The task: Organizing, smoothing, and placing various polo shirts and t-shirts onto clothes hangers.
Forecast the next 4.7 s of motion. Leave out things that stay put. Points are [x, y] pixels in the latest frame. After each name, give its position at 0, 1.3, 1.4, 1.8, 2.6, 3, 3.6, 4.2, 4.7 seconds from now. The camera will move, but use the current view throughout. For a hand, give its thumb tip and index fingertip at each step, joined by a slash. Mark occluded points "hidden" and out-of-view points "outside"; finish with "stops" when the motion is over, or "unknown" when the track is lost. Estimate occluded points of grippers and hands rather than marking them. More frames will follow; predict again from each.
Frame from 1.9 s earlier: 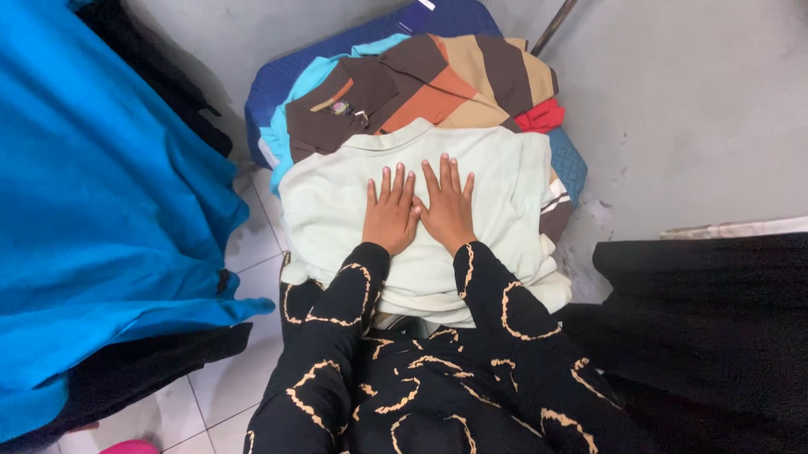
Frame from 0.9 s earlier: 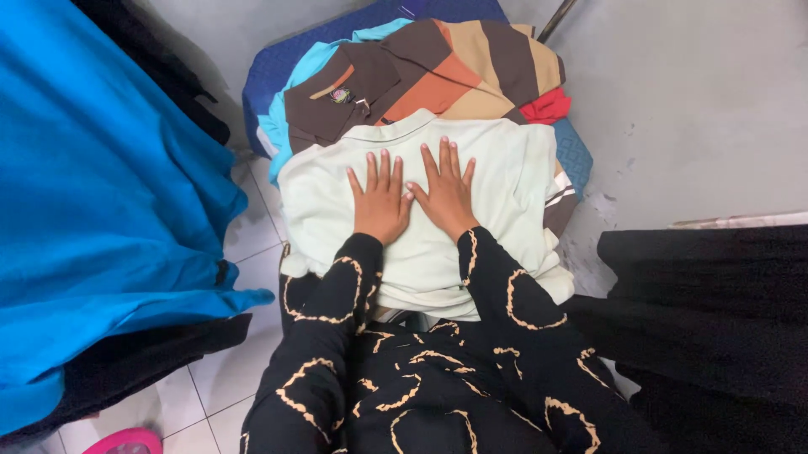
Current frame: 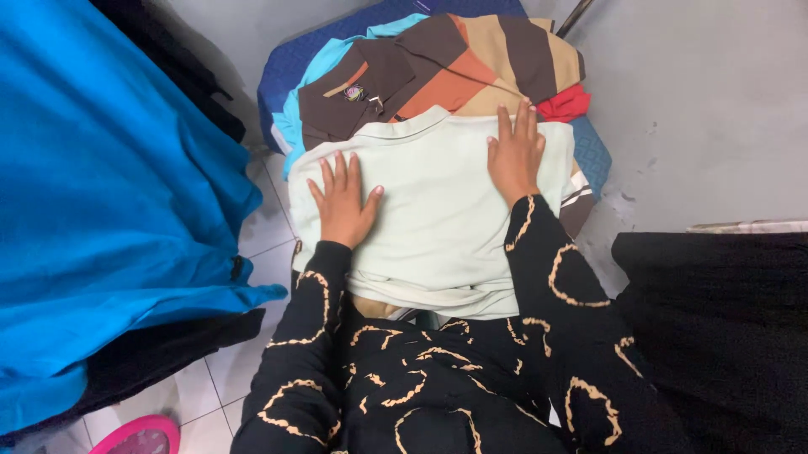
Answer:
pale mint green polo shirt: [429, 212] [435, 193] [434, 187] [440, 213] [437, 233] [436, 232] stops
left hand: [382, 190]/[355, 155] [299, 129]/[300, 127] [298, 125]/[299, 124] [308, 195]/[304, 185] [397, 225]/[375, 205] [377, 215]/[371, 209] [389, 223]/[386, 220] [400, 212]/[382, 183] [423, 227]/[404, 183]
right hand: [490, 142]/[501, 107] [555, 82]/[552, 75] [548, 70]/[541, 67] [563, 134]/[555, 132] [475, 190]/[464, 163] [472, 216]/[457, 201] [399, 201]/[387, 183] [424, 192]/[413, 190] [416, 206]/[422, 172]

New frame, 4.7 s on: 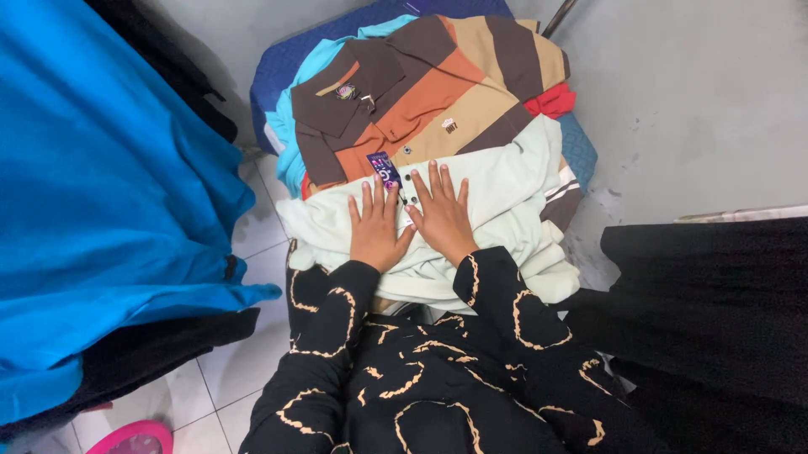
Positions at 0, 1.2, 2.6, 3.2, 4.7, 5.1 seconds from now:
left hand: [416, 227]/[396, 184] [362, 213]/[320, 180] [417, 206]/[389, 170] [414, 215]/[371, 179] [408, 215]/[372, 177] [407, 214]/[370, 177]
right hand: [408, 207]/[414, 172] [444, 178]/[465, 145] [401, 193]/[409, 154] [412, 189]/[423, 155] [416, 189]/[436, 154] [417, 191]/[435, 156]

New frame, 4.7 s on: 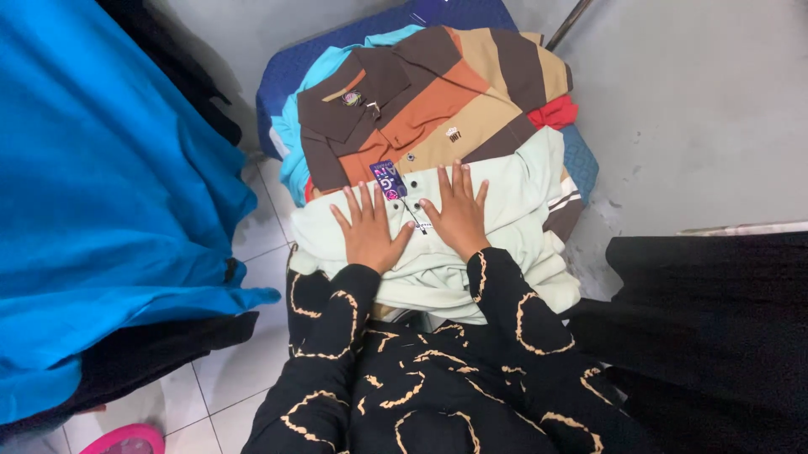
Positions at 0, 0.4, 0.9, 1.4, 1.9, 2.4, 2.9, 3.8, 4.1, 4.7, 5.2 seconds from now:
pink and white plastic hanger: hidden hidden hidden hidden outside outside outside [434, 155] [427, 181] [420, 188] [458, 185]
left hand: [412, 225]/[378, 186] [411, 224]/[377, 186] [421, 226]/[390, 189] [507, 126]/[478, 69] outside outside outside [378, 172]/[377, 170] [379, 202]/[383, 195] [378, 202]/[381, 195] [385, 222]/[381, 210]
right hand: [421, 199]/[442, 166] [422, 201]/[441, 167] [402, 209]/[420, 172] [516, 102]/[520, 62] outside outside unknown

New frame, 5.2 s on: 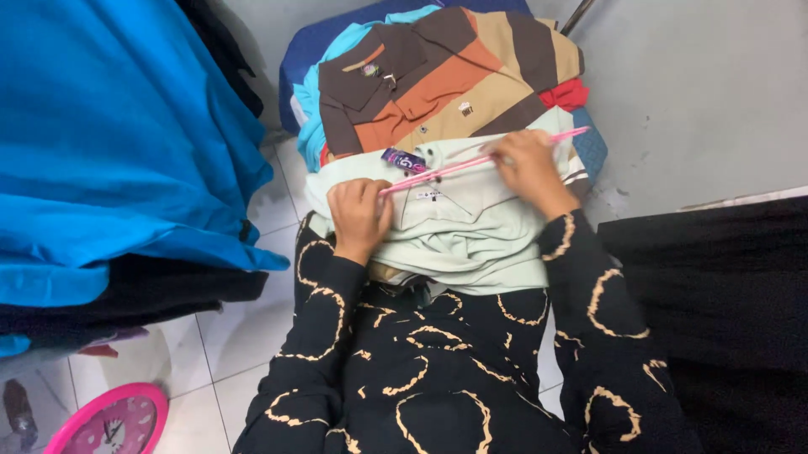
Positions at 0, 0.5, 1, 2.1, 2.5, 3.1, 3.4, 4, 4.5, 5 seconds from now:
pink and white plastic hanger: [465, 166] [549, 160] [536, 135] [493, 151] [545, 152] [446, 178] [430, 180] [432, 179] [429, 183] [421, 190]
left hand: [393, 196]/[390, 183] [398, 213]/[384, 216] [392, 183]/[378, 160] [435, 227]/[421, 221] [401, 212]/[384, 215] [403, 200]/[392, 203] [405, 200]/[396, 204] [404, 199]/[395, 203] [400, 191]/[392, 197] [406, 193]/[399, 200]
right hand: [493, 160]/[493, 155] [569, 162]/[559, 158] [563, 144]/[567, 143] [526, 158]/[523, 154] [570, 157]/[562, 150] [481, 180]/[468, 175] [458, 183]/[447, 178] [482, 182]/[473, 175] [495, 175]/[484, 171] [482, 181]/[471, 179]

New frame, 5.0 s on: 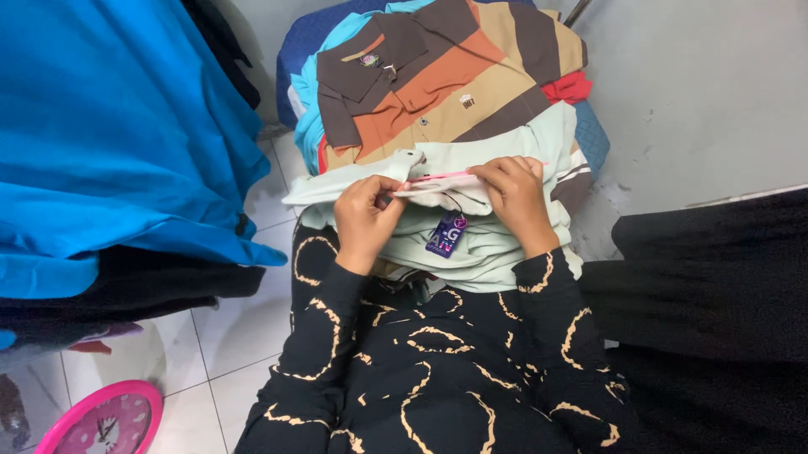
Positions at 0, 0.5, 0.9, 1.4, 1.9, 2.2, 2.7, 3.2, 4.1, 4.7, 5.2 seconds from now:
pink and white plastic hanger: [420, 184] [405, 188] [408, 192] [398, 194] [397, 194] [399, 199] [400, 203] [402, 210] [425, 207] [426, 198] [442, 150]
left hand: [406, 187]/[398, 193] [412, 192]/[406, 190] [387, 208]/[386, 181] [381, 203]/[386, 196] [371, 210]/[382, 199] [373, 217]/[382, 201] [369, 222]/[381, 209] [370, 219]/[383, 216] [386, 220]/[397, 215] [387, 215]/[397, 206] [352, 182]/[354, 168]
right hand: [481, 176]/[471, 174] [467, 182]/[457, 177] [470, 188]/[460, 182] [464, 194]/[458, 188] [476, 211]/[464, 212] [486, 202]/[492, 188] [515, 183]/[523, 165] [518, 189]/[505, 179] [487, 198]/[473, 180] [481, 190]/[467, 171] [505, 142]/[497, 114]

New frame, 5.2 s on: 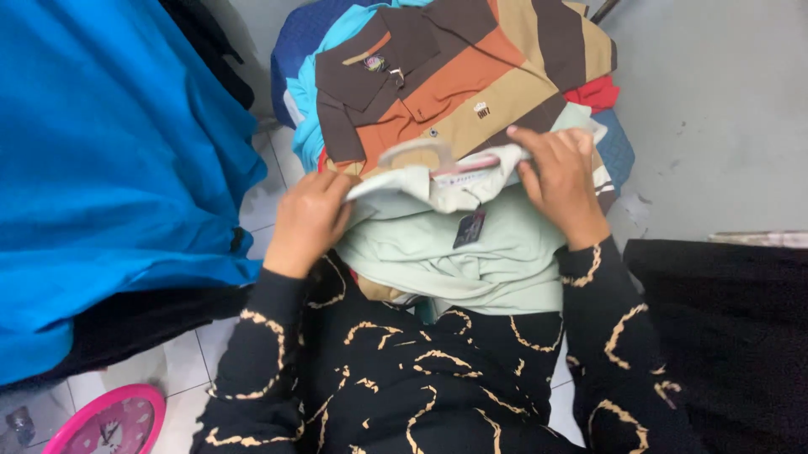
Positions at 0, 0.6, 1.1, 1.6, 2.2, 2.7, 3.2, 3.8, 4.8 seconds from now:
pale mint green polo shirt: [452, 233] [432, 167] [434, 164] [434, 164] [434, 164] [434, 164] [434, 164] [434, 164] [442, 188]
pink and white plastic hanger: [448, 170] [410, 49] [410, 46] [410, 46] [410, 46] [410, 46] [410, 46] [410, 46] [408, 76]
left hand: [350, 203]/[352, 189] [336, 80]/[332, 73] [375, 109]/[357, 66] [386, 142]/[352, 93] [431, 182]/[406, 138] [405, 187]/[371, 141] [417, 162]/[383, 107] [414, 144]/[383, 94] [448, 174]/[406, 125]
right hand: [518, 160]/[511, 130] [467, 58]/[467, 34] [454, 80]/[467, 47] [455, 114]/[489, 69] [419, 162]/[440, 121] [445, 165]/[469, 126] [463, 130]/[495, 93] [448, 111]/[475, 76] [493, 86]/[486, 65]

